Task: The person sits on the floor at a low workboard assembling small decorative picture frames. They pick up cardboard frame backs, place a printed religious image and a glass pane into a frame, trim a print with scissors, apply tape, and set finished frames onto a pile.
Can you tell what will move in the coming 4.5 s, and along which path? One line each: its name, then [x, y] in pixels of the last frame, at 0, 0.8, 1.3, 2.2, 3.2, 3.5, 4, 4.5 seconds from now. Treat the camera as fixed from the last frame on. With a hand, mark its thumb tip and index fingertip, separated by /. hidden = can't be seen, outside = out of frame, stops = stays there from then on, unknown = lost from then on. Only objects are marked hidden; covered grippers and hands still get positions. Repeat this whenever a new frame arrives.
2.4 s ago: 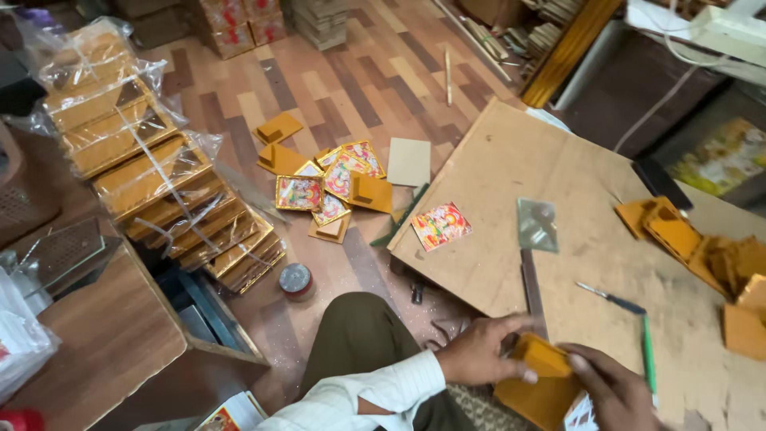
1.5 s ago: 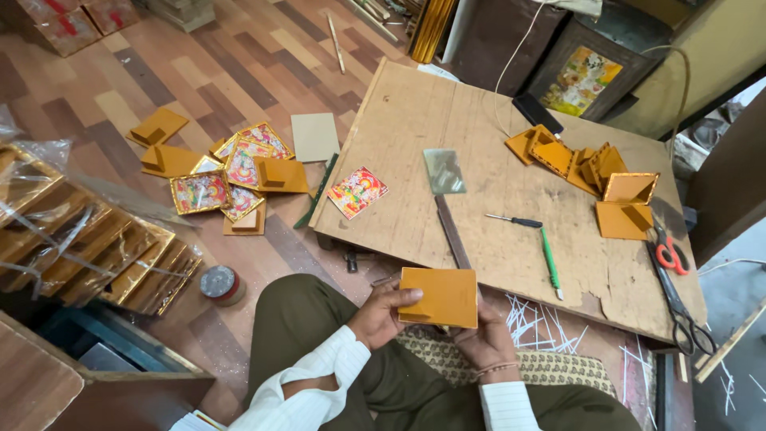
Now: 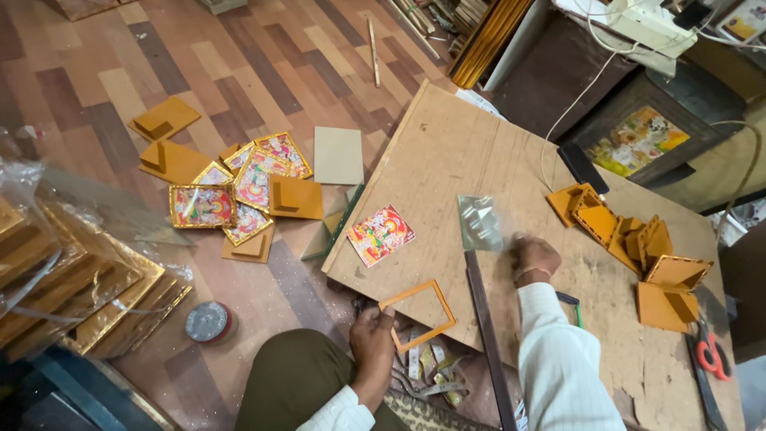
small gold frame rim: [418, 314] [454, 347] [455, 344] [410, 314] [426, 310] [427, 313] [449, 326] [441, 332]
small glass pane: hidden [455, 348] [455, 344] [405, 315] [418, 307] hidden hidden hidden
religious print with white back: hidden hidden hidden [382, 232] [467, 318] [427, 314] [451, 323] [441, 329]
left hand: [390, 308]/[391, 315] [428, 329]/[433, 322] [426, 331]/[429, 320] [399, 311]/[392, 301] [399, 306]/[399, 300] [406, 311]/[401, 302] [418, 321]/[417, 309] [416, 322]/[415, 315]
right hand: [519, 218]/[519, 223] [494, 338]/[490, 338] [514, 340]/[503, 340] [406, 283]/[418, 261] [461, 283]/[449, 277] [407, 288]/[401, 267] [478, 349]/[474, 340] [470, 351]/[465, 346]

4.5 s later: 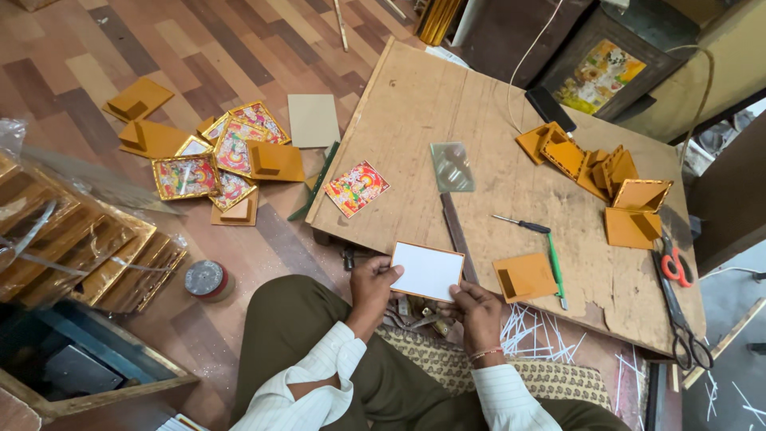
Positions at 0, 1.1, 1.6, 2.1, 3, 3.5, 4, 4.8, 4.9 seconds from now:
orange frame back with stand: [524, 277] [427, 257] [416, 255] [414, 259] [389, 313] [391, 315] [388, 310] [401, 272] [402, 277]
small gold frame rim: [426, 273] [403, 260] hidden hidden hidden hidden hidden hidden hidden
religious print with white back: [426, 271] [391, 259] hidden hidden hidden hidden hidden hidden hidden
left hand: [402, 266]/[401, 261] [386, 254]/[387, 253] [385, 267]/[392, 257] [402, 255]/[398, 257] [410, 304]/[407, 287] [412, 303]/[407, 285] [409, 290]/[402, 273] [387, 237]/[385, 235] [387, 248]/[382, 241]
right hand: [454, 287]/[450, 285] [412, 275]/[426, 257] [398, 278]/[410, 258] [405, 282]/[413, 262] [427, 314]/[415, 307] [428, 312]/[420, 303] [411, 301]/[410, 290] [437, 296]/[417, 286] [436, 301]/[423, 288]

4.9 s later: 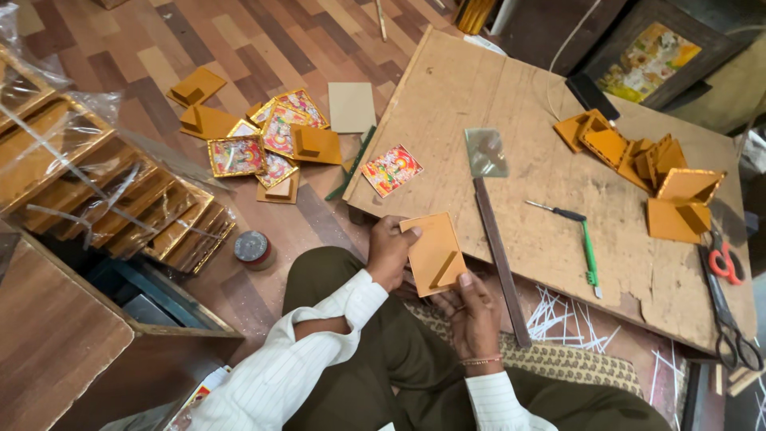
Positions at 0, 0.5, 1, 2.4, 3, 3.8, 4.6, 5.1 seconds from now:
orange frame back with stand: [433, 254] [438, 262] [443, 278] [392, 188] [226, 90] stops
orange frame back with stand: [679, 220] [679, 220] [679, 220] [679, 220] [679, 220] [680, 214] [460, 277] [467, 267]
small gold frame rim: hidden hidden hidden hidden hidden hidden [458, 282] [468, 269]
left hand: [419, 227]/[414, 221] [412, 249]/[406, 239] [416, 267]/[410, 259] [375, 199]/[373, 203] [320, 151]/[317, 145] [437, 241]/[437, 234] [439, 241]/[460, 254] [455, 263]/[458, 248]
right hand: [465, 278]/[453, 266] [466, 290]/[458, 277] [467, 306]/[461, 292] [482, 276]/[480, 264] [540, 237]/[549, 232] [653, 206]/[692, 200] [502, 299]/[490, 290] [505, 268]/[510, 263]

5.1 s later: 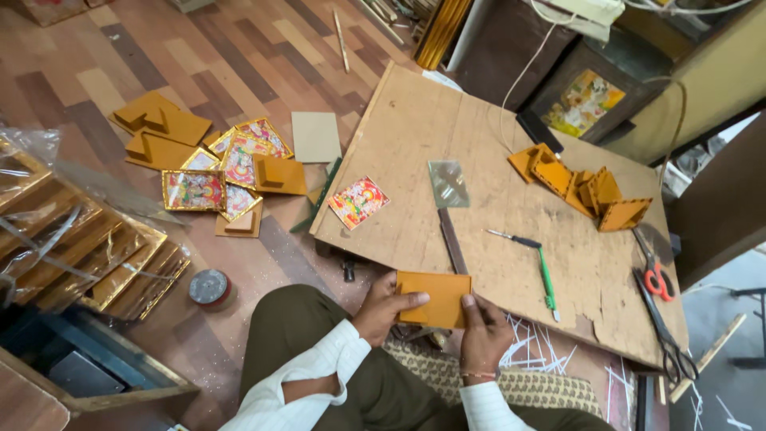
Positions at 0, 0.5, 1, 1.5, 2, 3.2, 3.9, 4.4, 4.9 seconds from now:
orange frame back with stand: [433, 299] [432, 284] [496, 273] stops
small gold frame rim: [433, 300] [433, 285] [400, 284] [409, 268] [420, 262] [441, 278] [436, 284] [434, 288] [428, 278]
small glass pane: hidden hidden hidden [449, 185] [468, 236] [440, 278] [436, 284] [434, 288] [428, 278]
left hand: [421, 296]/[423, 280] [415, 269]/[421, 264] [380, 274]/[380, 274] [391, 281]/[391, 278] [396, 271]/[394, 265] [414, 282]/[416, 273] [409, 284]/[409, 276] [415, 283]/[413, 277] [406, 277]/[406, 272]
right hand: [469, 298]/[473, 292] [460, 289]/[458, 281] [523, 253]/[540, 251] [465, 211]/[454, 197] [503, 244]/[503, 241] [465, 291]/[463, 291] [460, 295]/[455, 294] [466, 298]/[463, 287] [463, 286]/[461, 279]

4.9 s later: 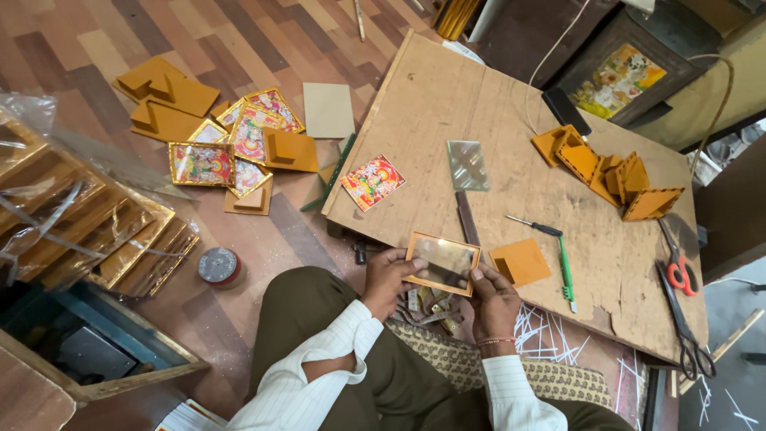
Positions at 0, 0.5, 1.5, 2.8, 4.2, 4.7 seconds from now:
small gold frame rim: [442, 263] [441, 258] [429, 240] [410, 245] [430, 253] [432, 255]
small glass pane: [442, 263] [441, 258] [431, 239] [393, 243] hidden hidden
religious print with white back: hidden [373, 180] [373, 180] [436, 239] [430, 251] [432, 254]
left hand: [419, 261]/[419, 256] [409, 251]/[407, 244] [384, 254]/[386, 241] [373, 236]/[367, 231] [405, 247]/[403, 243] [405, 250]/[404, 247]
right hand: [477, 273]/[476, 265] [467, 273]/[468, 267] [363, 220]/[377, 202] [461, 250]/[463, 244] [454, 260]/[457, 259] [459, 256]/[461, 252]

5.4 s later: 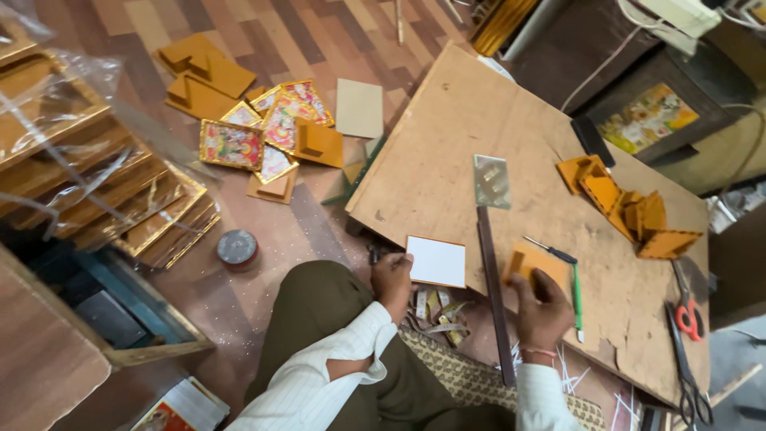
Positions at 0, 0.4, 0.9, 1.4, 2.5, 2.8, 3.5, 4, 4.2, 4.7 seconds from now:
orange frame back with stand: [537, 268] [441, 256] [443, 257] [444, 312] [447, 300] [442, 310] [414, 330] [413, 330] [412, 322] [411, 319]
religious print with white back: [436, 261] [411, 250] hidden hidden hidden hidden hidden hidden hidden hidden
left hand: [410, 252]/[411, 254] [408, 258]/[414, 253] [417, 259]/[419, 255] [452, 310]/[458, 285] [431, 282]/[438, 265] [431, 286]/[416, 243] [438, 327]/[439, 310] [441, 320]/[436, 301] [435, 308]/[430, 295] [434, 286]/[432, 282]
right hand: [514, 275]/[531, 269] [421, 269]/[438, 258] [429, 269]/[440, 257] [464, 298]/[470, 296] [480, 333]/[470, 320] [455, 338]/[451, 332] [454, 343]/[445, 331] [448, 333]/[449, 321] [445, 326]/[449, 310] [444, 309]/[446, 302]

